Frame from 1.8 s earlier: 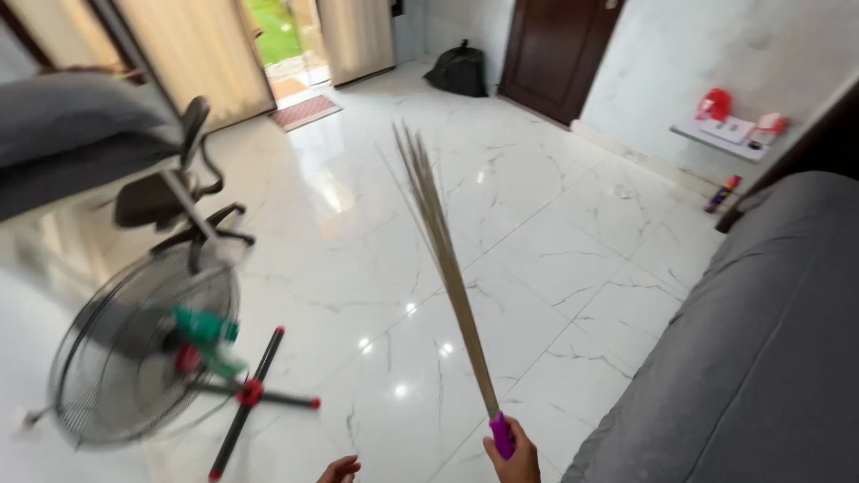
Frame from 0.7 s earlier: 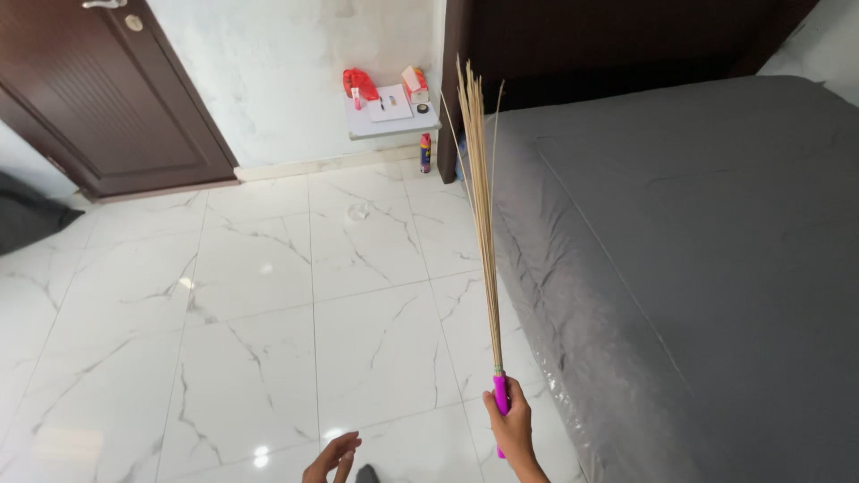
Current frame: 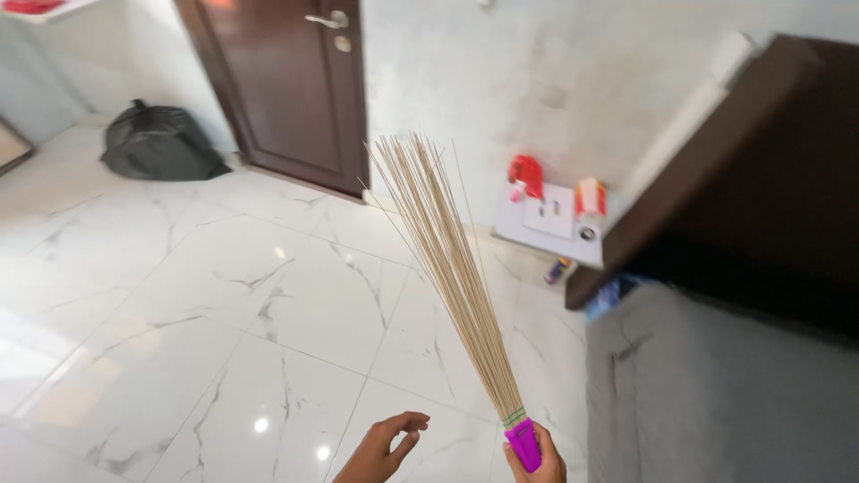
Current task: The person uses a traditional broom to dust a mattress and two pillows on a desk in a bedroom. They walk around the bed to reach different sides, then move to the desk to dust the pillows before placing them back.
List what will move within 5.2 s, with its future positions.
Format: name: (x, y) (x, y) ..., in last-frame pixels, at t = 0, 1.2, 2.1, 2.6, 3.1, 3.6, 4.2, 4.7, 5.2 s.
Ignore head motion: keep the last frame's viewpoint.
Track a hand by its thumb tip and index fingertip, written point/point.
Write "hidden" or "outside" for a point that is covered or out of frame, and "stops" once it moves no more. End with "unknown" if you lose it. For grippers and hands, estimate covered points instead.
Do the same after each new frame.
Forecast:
straw broom with purple handle: (470, 317) (107, 134) outside outside outside hidden hidden hidden hidden
left hand: (418, 431)/(427, 422) (136, 203)/(139, 203) outside outside outside (36, 81)/(46, 88) (177, 167)/(186, 176) (316, 140)/(325, 149) (461, 197)/(469, 207)
right hand: (510, 445)/(528, 422) (202, 156)/(202, 144) outside outside outside outside/(14, 113) (114, 175)/(126, 184) (268, 224)/(278, 234) (477, 240)/(486, 246)

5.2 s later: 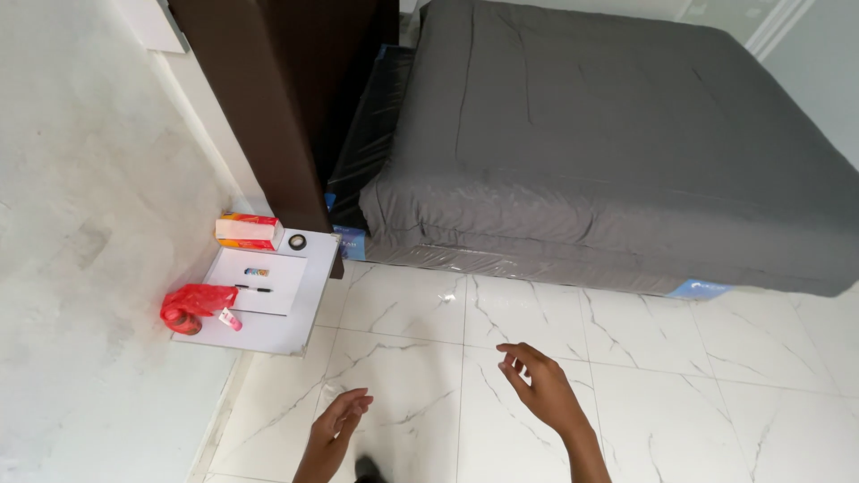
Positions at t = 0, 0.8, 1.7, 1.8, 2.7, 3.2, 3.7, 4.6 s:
gray quilted comforter: (597, 145) (597, 145) (539, 144) (534, 141) (579, 78) (600, 100) (535, 241) (535, 241)
left hand: (359, 408)/(366, 394) (376, 198)/(376, 199) (368, 209)/(365, 216) (365, 200)/(354, 208) (479, 86)/(473, 85) (586, 118)/(577, 119) (604, 187)/(604, 189) (725, 211)/(733, 213)
right hand: (501, 367)/(497, 354) (469, 196)/(468, 193) (439, 152)/(440, 152) (430, 150)/(433, 151) (509, 151)/(512, 141) (636, 213)/(631, 213) (647, 240)/(647, 239) (779, 248)/(781, 246)

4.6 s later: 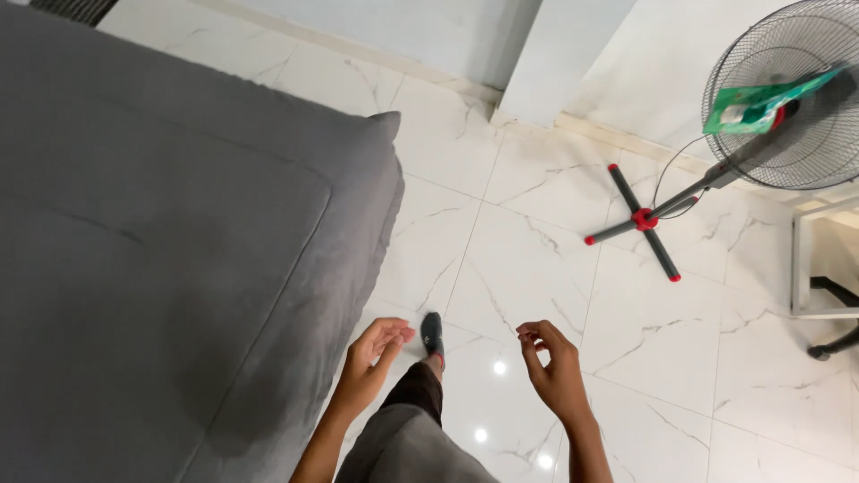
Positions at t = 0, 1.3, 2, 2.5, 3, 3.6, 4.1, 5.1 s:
left hand: (402, 335)/(409, 324) (305, 45)/(305, 42) (179, 10)/(176, 7) outside outside outside outside unknown
right hand: (526, 335)/(521, 328) (385, 30)/(383, 32) outside outside outside outside outside unknown

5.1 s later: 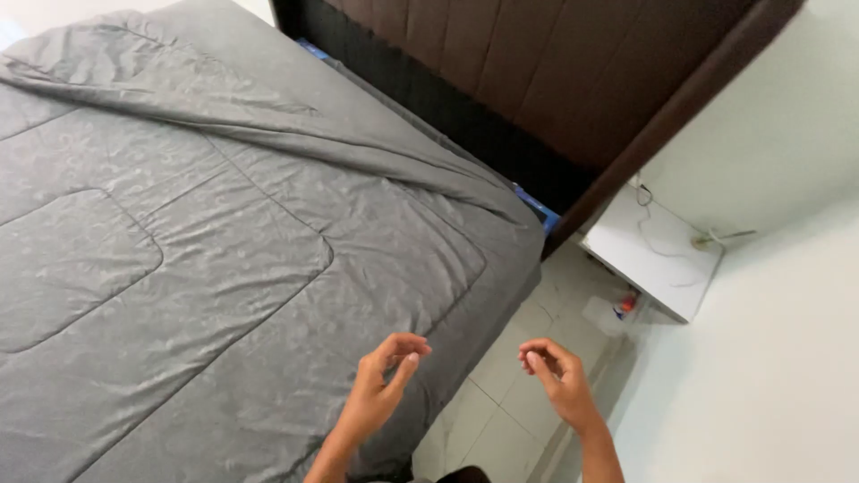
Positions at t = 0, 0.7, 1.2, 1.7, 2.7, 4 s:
gray quilted comforter: (221, 255) (221, 255) (222, 279) (206, 331) (154, 473) (159, 227)
left hand: (414, 358)/(421, 347) (474, 248)/(471, 242) (500, 249)/(493, 245) (522, 299)/(514, 290) outside outside
right hand: (528, 358)/(521, 356) (485, 184)/(483, 181) (493, 197)/(488, 199) (533, 238)/(533, 237) (462, 358)/(451, 348) (448, 436)/(442, 425)

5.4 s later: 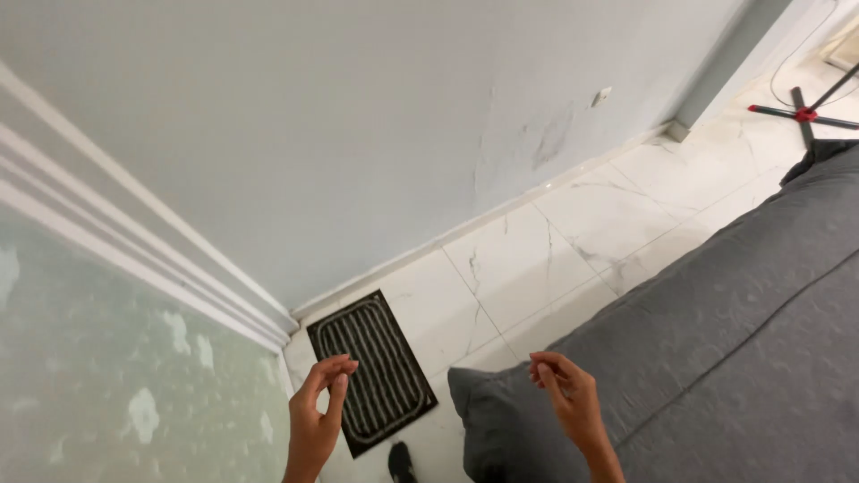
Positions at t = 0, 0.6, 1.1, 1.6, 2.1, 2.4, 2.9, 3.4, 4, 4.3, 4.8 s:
gray quilted comforter: (711, 369) (711, 369) (711, 369) (711, 369) (711, 369) (711, 369) (711, 369) (711, 369) (711, 369) (711, 369) outside
left hand: (341, 365)/(344, 352) (451, 167)/(457, 163) (579, 83)/(585, 84) (733, 9)/(742, 10) (845, 4)/(853, 6) outside outside outside outside outside outside
right hand: (543, 361)/(534, 351) (580, 201)/(577, 196) (683, 124)/(678, 124) (773, 87)/(770, 90) outside outside outside outside outside outside outside

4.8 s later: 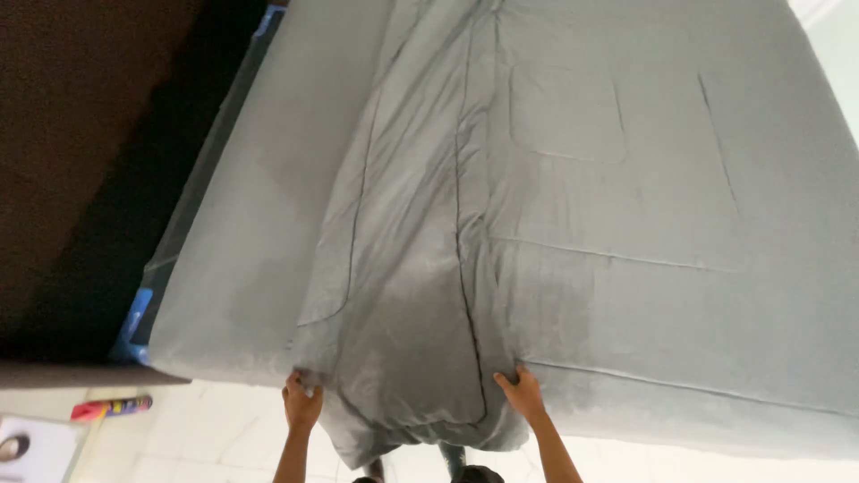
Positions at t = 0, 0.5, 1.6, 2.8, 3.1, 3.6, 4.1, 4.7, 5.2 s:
gray quilted comforter: (570, 221) (598, 239) (596, 243) (596, 243) (596, 243) (596, 243) hidden hidden hidden
left hand: (323, 388)/(298, 374) (328, 365)/(315, 357) (320, 437)/(300, 414) (365, 330)/(350, 320) (462, 383)/(463, 368) outside outside unknown
right hand: (493, 375)/(509, 380) (581, 421)/(576, 411) outside (543, 433)/(574, 431) outside outside outside unknown

